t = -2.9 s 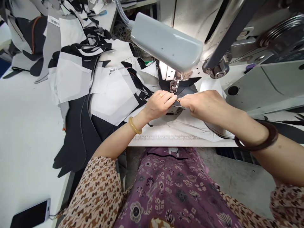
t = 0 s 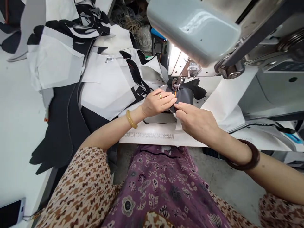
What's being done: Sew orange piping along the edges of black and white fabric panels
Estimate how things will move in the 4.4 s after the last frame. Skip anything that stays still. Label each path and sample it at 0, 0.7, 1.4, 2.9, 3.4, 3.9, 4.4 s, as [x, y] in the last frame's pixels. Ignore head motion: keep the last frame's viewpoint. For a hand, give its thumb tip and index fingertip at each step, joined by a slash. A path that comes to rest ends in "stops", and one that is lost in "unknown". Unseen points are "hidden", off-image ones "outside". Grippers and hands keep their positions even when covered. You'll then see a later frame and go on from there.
black and white fabric panel with orange piping: [214, 101] [213, 126] [223, 105] [230, 112] [240, 111] [242, 93] [229, 113]
left hand: [171, 102]/[177, 101] [176, 100]/[176, 95] [172, 97]/[174, 95] [175, 103]/[175, 100] [175, 102]/[177, 101] [176, 98]/[173, 97] [174, 100]/[172, 102]
right hand: [184, 114]/[181, 118] [190, 103]/[186, 104] [185, 105]/[182, 108] [186, 113]/[184, 115] [196, 115]/[192, 120] [197, 101]/[192, 106] [180, 111]/[178, 114]

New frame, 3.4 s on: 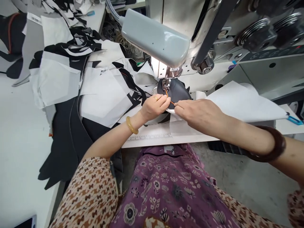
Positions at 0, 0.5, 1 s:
black and white fabric panel with orange piping: [226, 101] [224, 85] [217, 104]
right hand: [188, 110]/[185, 116] [186, 98]/[184, 103] [172, 108]/[171, 112]

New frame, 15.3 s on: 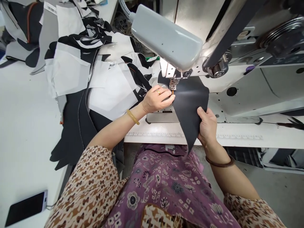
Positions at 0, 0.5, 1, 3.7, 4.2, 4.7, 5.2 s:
black and white fabric panel with orange piping: [189, 103] [190, 101] [194, 98] [195, 86] stops
black and white fabric panel with orange piping: [71, 75] [71, 75] [71, 75] [156, 145] [149, 145] [153, 146] [166, 130]
left hand: [170, 98]/[173, 99] [168, 99]/[172, 99] [137, 109]/[141, 106] [127, 124]/[122, 120] [134, 123]/[136, 124] [140, 110]/[138, 117] [150, 84]/[154, 80]
right hand: [197, 107]/[196, 106] [197, 95]/[196, 94] [195, 87]/[195, 84] unknown

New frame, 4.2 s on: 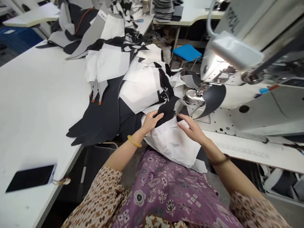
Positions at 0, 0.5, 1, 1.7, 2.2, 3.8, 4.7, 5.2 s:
black and white fabric panel with orange piping: [173, 136] [181, 134] [190, 126] [195, 122] [201, 121] [207, 115] [214, 123] [217, 119]
left hand: [164, 113]/[163, 116] [176, 102]/[171, 108] [190, 83]/[189, 82] [185, 98]/[194, 100] [194, 103]/[199, 99] [195, 102]/[202, 97] [201, 104]/[198, 103] [204, 100]/[199, 100]
right hand: [179, 124]/[177, 117] [177, 112]/[177, 112] [191, 97]/[192, 100] [206, 99]/[205, 108] [211, 91]/[208, 95] [218, 87]/[211, 94] [219, 115]/[213, 118] [224, 112]/[216, 113]

